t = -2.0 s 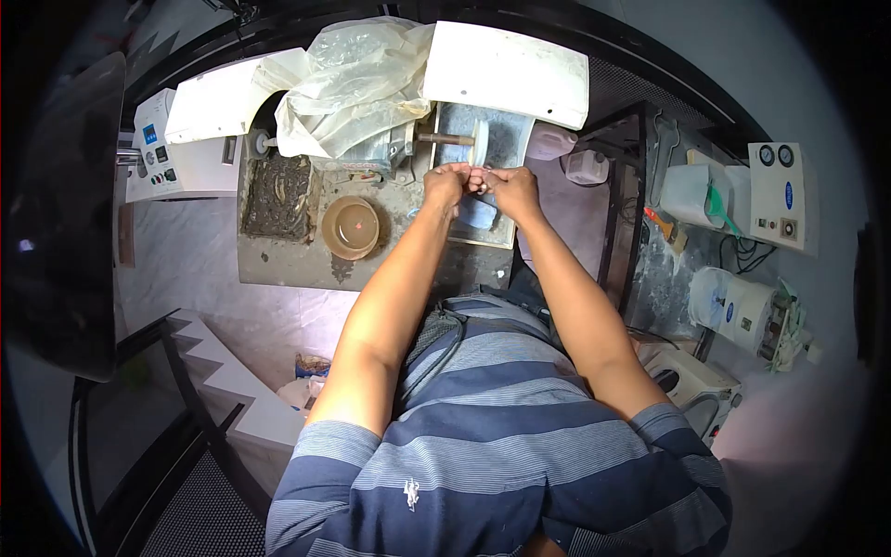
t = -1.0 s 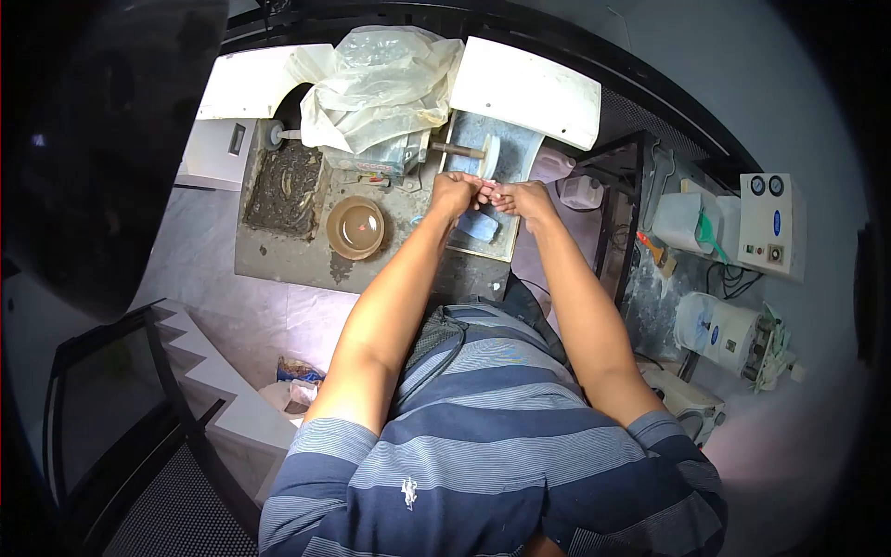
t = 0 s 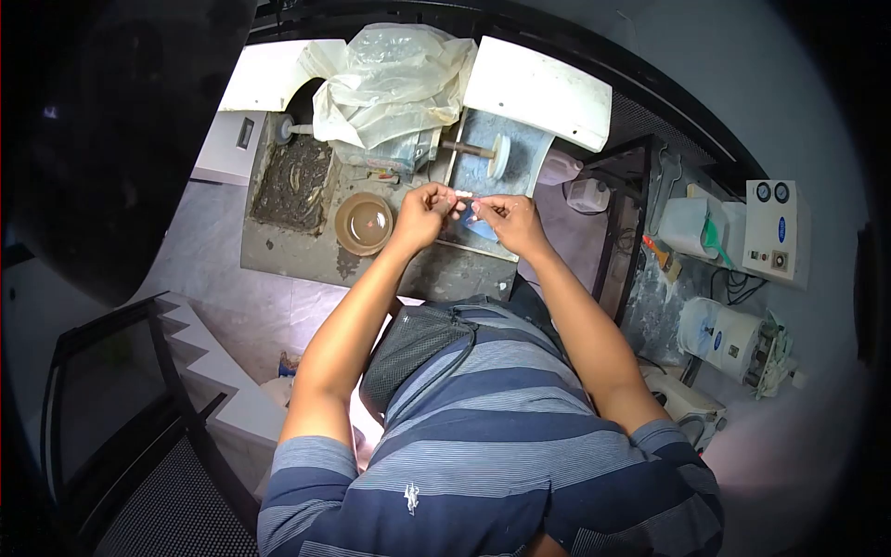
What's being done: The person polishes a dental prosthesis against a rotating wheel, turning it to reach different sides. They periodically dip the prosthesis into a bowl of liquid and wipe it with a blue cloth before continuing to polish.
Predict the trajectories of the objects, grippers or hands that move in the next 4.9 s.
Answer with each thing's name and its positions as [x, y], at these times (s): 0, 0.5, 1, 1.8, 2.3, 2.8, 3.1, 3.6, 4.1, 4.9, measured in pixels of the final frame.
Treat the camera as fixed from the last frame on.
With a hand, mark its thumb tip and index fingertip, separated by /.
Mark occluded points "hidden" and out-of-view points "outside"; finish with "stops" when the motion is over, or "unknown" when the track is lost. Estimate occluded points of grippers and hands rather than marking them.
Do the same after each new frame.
pink partial denture: [464, 196] [427, 224] [409, 222] stops
pink partial denture: hidden hidden hidden [462, 200] [458, 195] [444, 196] [443, 192] [475, 198] [491, 183] [490, 185]
blue polishing compound block: [482, 227] [482, 227] [482, 227] [491, 188] [490, 185] [505, 190] [505, 189] [489, 231] stops
left hand: [452, 198]/[457, 200] [329, 236]/[328, 229] [372, 221]/[373, 219] [462, 204]/[466, 198] [464, 195]/[468, 189] [453, 196]/[453, 188] [453, 191]/[454, 183] [474, 204]/[474, 193] [488, 185]/[489, 182] [486, 183]/[486, 181]
right hand: [477, 207]/[475, 207] [433, 231]/[438, 232] [480, 238]/[483, 235] [474, 197]/[505, 189] [473, 188]/[505, 187] [489, 198]/[519, 191] [487, 197]/[518, 194] [481, 201]/[484, 204] [497, 186]/[492, 188] [499, 185]/[494, 187]

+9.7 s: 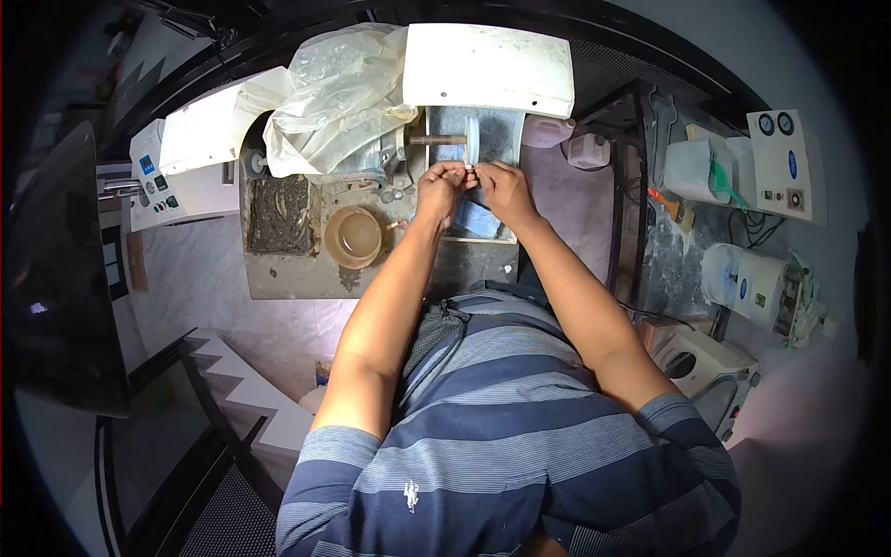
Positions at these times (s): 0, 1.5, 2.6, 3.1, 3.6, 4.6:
right hand: [481, 171]/[480, 170] [481, 169]/[477, 169] [474, 169]/[471, 170] [477, 169]/[473, 172] [479, 168]/[475, 171] [467, 186]/[466, 178]

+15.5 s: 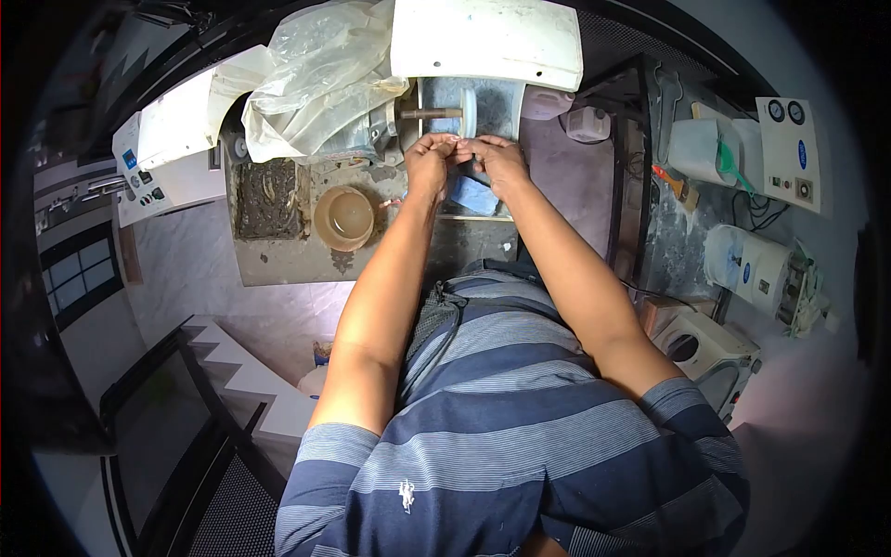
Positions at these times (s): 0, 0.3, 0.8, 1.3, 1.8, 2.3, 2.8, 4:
pink partial denture: [461, 142] [460, 142] [462, 143] [462, 142] [442, 166] [436, 216] [429, 248] [430, 235]
left hand: [450, 140]/[455, 138] [451, 140]/[455, 137] [453, 138]/[458, 138] [448, 139]/[454, 138] [425, 168]/[433, 158] [430, 237]/[431, 210] [413, 259]/[419, 241] [410, 250]/[411, 242]
right hand: [465, 142]/[469, 142] [465, 142]/[469, 141] [466, 142]/[468, 143] [464, 140]/[472, 138] [457, 172]/[468, 175] [445, 231]/[454, 234] [446, 260]/[449, 243] [449, 246]/[441, 234]

